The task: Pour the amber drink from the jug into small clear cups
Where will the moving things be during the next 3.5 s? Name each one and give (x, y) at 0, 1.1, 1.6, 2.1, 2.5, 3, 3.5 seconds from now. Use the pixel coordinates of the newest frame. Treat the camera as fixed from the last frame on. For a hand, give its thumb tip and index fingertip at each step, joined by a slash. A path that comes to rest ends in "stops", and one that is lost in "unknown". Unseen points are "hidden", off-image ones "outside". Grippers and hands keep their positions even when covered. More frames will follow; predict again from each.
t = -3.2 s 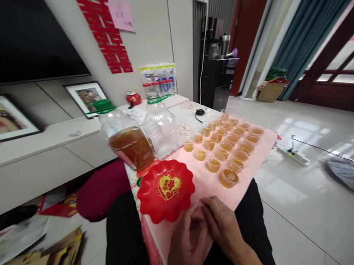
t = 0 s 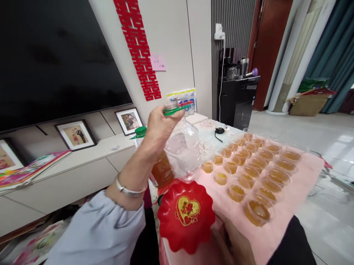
empty clear plastic jug with green handle: (181, 146) (179, 192) (178, 184) (173, 184) (175, 188) (175, 190) (181, 192)
left hand: (185, 111)/(181, 109) (186, 174)/(179, 152) unknown
right hand: (214, 225)/(214, 213) (184, 222)/(191, 185) (169, 249)/(158, 230) (270, 230)/(281, 217) (253, 214)/(262, 203) (251, 211)/(260, 199) (245, 218)/(252, 194)

